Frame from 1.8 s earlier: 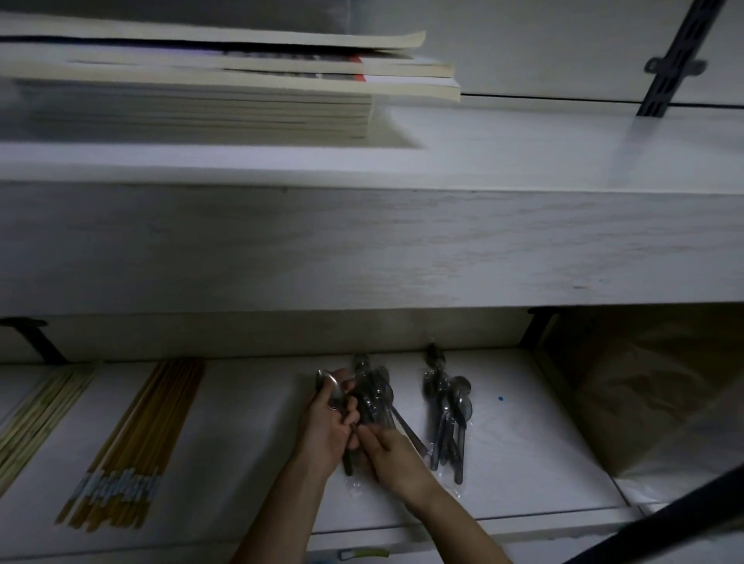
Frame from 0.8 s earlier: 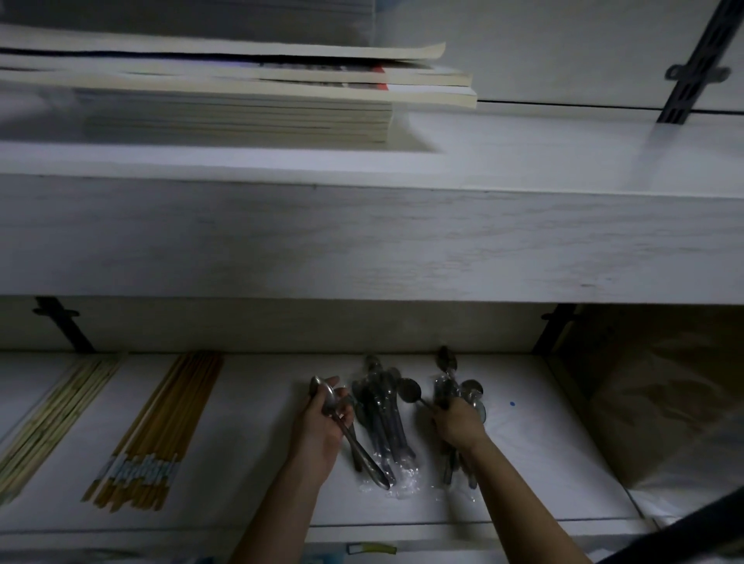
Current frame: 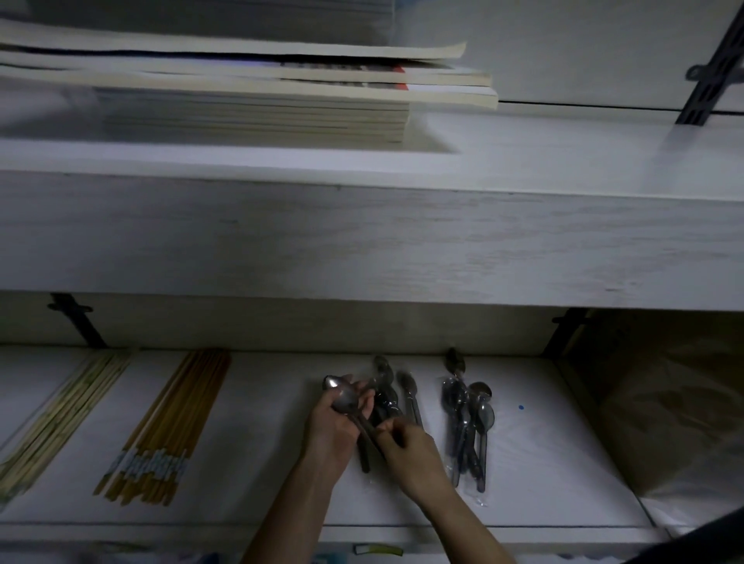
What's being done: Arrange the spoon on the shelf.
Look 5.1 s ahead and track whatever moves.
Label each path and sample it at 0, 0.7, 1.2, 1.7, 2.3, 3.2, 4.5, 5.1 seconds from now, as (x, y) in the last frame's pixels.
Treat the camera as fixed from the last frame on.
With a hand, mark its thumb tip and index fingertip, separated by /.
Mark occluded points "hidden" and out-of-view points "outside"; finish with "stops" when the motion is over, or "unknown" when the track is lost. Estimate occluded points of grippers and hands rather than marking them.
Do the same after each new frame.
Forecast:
stack of metal spoons: (359, 427) (320, 432) (304, 444) (314, 441) (331, 439) (340, 435) (372, 438) (368, 435)
metal spoon: hidden hidden hidden hidden hidden (463, 425) (375, 422) hidden
bunch of wrapped plastic spoons: (386, 407) (386, 407) (370, 417) (394, 414) stops
bunch of wrapped plastic spoons: (406, 404) (406, 404) (412, 403) (418, 405) (428, 408) stops
left hand: (346, 386)/(357, 378) (295, 388)/(312, 390) (272, 392)/(290, 394) (286, 387)/(303, 390) (304, 385)/(320, 387) (316, 381)/(332, 385) (355, 382)/(374, 387) (347, 389)/(362, 385)
right hand: (376, 425)/(371, 436) (346, 434)/(340, 462) (381, 428)/(396, 413) (446, 404)/(441, 401) (443, 425)/(446, 405) (459, 419)/(463, 424) (372, 418)/(373, 433) (393, 416)/(383, 441)

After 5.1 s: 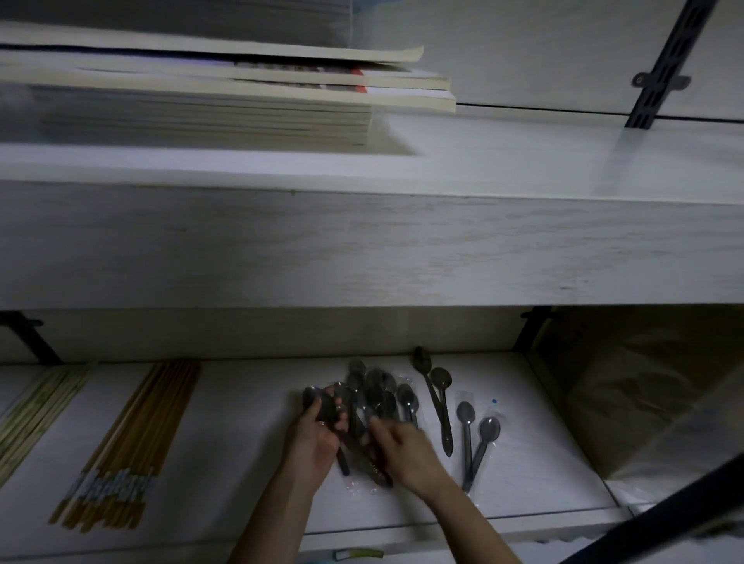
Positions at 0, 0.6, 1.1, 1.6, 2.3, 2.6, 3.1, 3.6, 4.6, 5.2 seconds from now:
stack of metal spoons: (345, 438) (336, 442) (358, 446) (355, 438) (355, 451) (338, 452) (333, 452) (347, 449) (348, 445) (329, 452)
metal spoon: (444, 409) (448, 395) (371, 418) (367, 431) hidden hidden hidden hidden hidden hidden
metal spoon: (431, 387) (431, 387) (431, 387) (431, 387) (431, 387) (432, 385) (432, 392) (354, 435) hidden hidden
left hand: (322, 394)/(337, 389) (313, 392)/(328, 392) (338, 393)/(353, 389) (340, 388)/(362, 391) (334, 394)/(346, 393) (319, 396)/(332, 398) (309, 396)/(321, 397) (329, 398)/(349, 397) (312, 395)/(338, 399) (304, 400)/(324, 408)
right hand: (370, 418)/(361, 444) (453, 406)/(457, 405) (384, 422)/(369, 420) (365, 433)/(364, 434) (375, 437)/(365, 462) (432, 395)/(429, 382) (429, 409)/(431, 406) (361, 445)/(359, 470) (362, 450)/(361, 478) (332, 452)/(336, 485)

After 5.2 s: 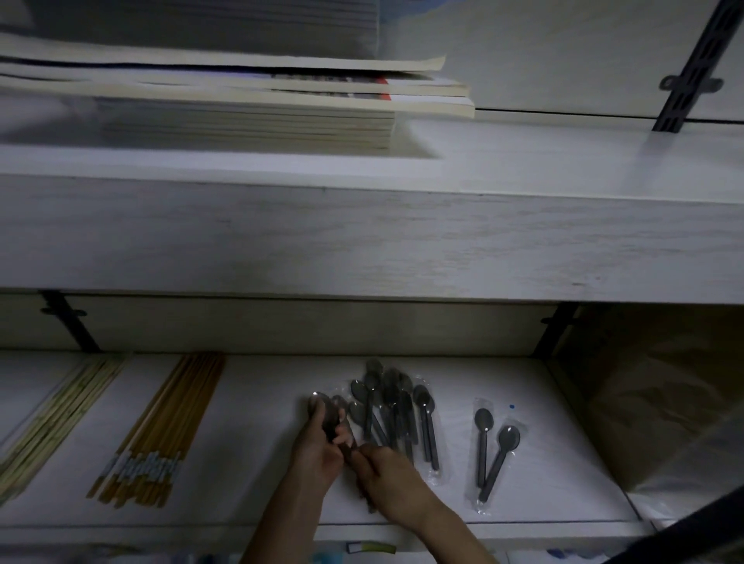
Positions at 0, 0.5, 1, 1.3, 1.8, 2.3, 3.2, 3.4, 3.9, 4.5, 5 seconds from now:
stack of metal spoons: (345, 445) (315, 458) (312, 460) (299, 457) (303, 444) (303, 434) stops
bunch of wrapped plastic spoons: (372, 419) (372, 419) (372, 419) (372, 419) (372, 419) (372, 419) (372, 419) (376, 430) (383, 422) (378, 415) (379, 403)
bunch of wrapped plastic spoons: (406, 420) (427, 410) (445, 421) stops
left hand: (322, 395)/(341, 404) (293, 408)/(306, 413) (313, 398)/(327, 410) (300, 397)/(317, 411) (307, 424)/(304, 422) (306, 437)/(306, 439) (320, 414)/(317, 429) (350, 435)/(344, 417) (373, 445)/(349, 418) (372, 422)/(377, 431) (390, 408)/(409, 415)
right hand: (348, 445)/(351, 477) (423, 439)/(423, 396) (317, 464)/(308, 485) (299, 461)/(289, 483) (299, 457)/(291, 470) (299, 447)/(310, 448) (372, 412)/(371, 414) (391, 418)/(390, 397) (404, 426)/(404, 411) (380, 424)/(382, 428) (379, 422)/(376, 409)

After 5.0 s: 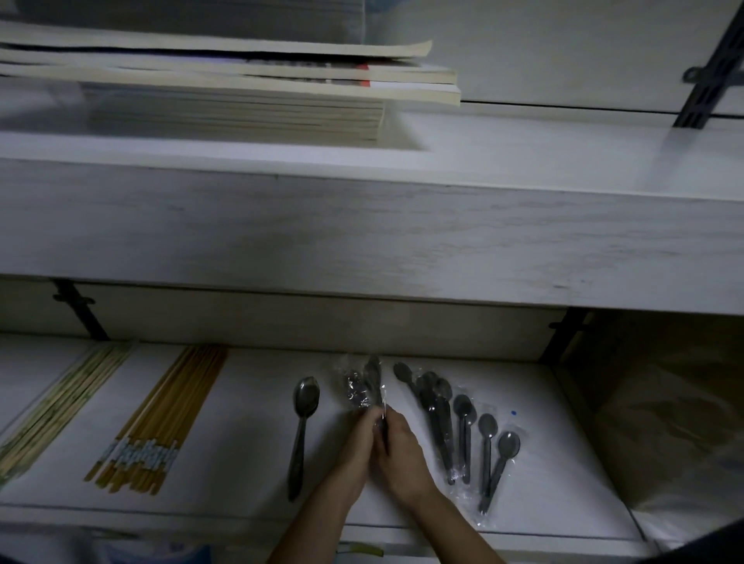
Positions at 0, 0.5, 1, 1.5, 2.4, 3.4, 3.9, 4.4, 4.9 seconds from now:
bunch of wrapped plastic spoons: (372, 404) (361, 418) (354, 427) (358, 428) (359, 433) (366, 434) (363, 435) stops
bunch of wrapped plastic spoons: (444, 423) (444, 423) (442, 421) (455, 434) (455, 434) (455, 434) (464, 435) (481, 429) (513, 428)
wrapped plastic spoon: (486, 451) (486, 451) (486, 432) (486, 413) (494, 409) (513, 421) hidden hidden hidden
left hand: (384, 409)/(403, 417) (375, 394)/(372, 396) (378, 405)/(367, 408) (381, 409)/(373, 411) (380, 414)/(374, 415) (389, 416)/(383, 417) (386, 419)/(378, 420) (380, 421)/(372, 421) (379, 419)/(371, 422)
right hand: (373, 423)/(372, 409) (426, 415)/(400, 412) (425, 425)/(452, 410) (480, 414)/(475, 425) (486, 425)/(489, 417) (513, 430)/(526, 421) (455, 433)/(502, 432) (473, 435)/(489, 437) (489, 432)/(499, 434)

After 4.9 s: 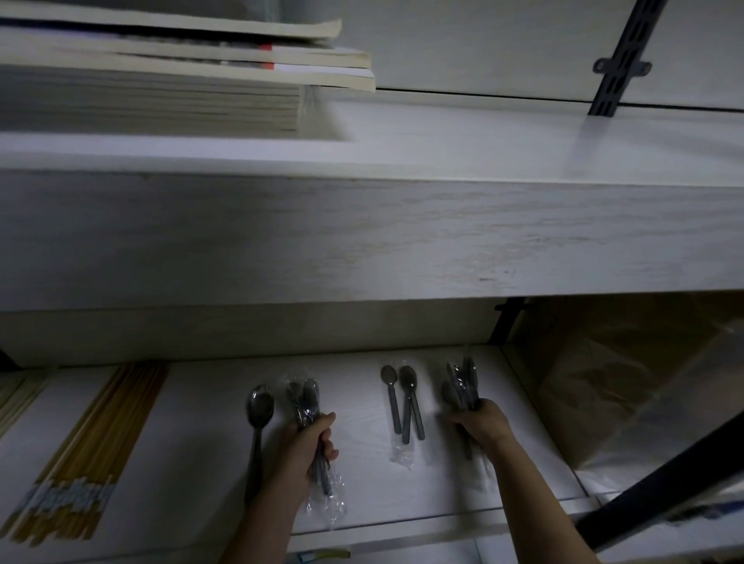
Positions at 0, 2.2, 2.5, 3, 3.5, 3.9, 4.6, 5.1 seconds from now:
bunch of wrapped plastic spoons: (316, 438) (359, 418) (356, 416) (350, 410) (358, 417) (388, 430) stops
right hand: (446, 417)/(456, 416) (335, 462)/(351, 416) (349, 411)/(392, 334) (324, 399)/(326, 354) (368, 415)/(383, 387) (367, 432)/(369, 439) (371, 427)/(394, 426) (397, 413)/(408, 405)

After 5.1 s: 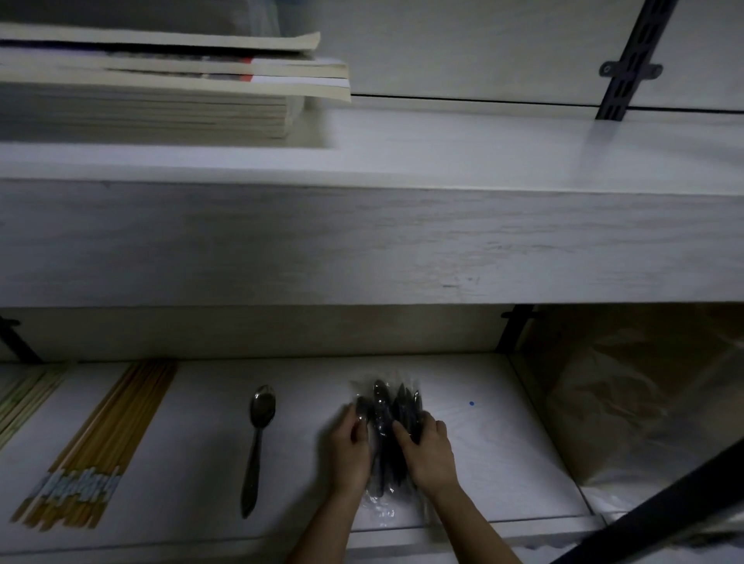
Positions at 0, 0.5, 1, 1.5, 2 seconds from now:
left hand: (361, 423)/(369, 406) (390, 432)/(360, 394) (374, 431)/(363, 393) (361, 441)/(355, 405) (359, 441)/(356, 406)
right hand: (396, 419)/(409, 412) (406, 427)/(405, 401) (398, 420)/(399, 399) (416, 438)/(413, 413) (407, 428)/(399, 413)

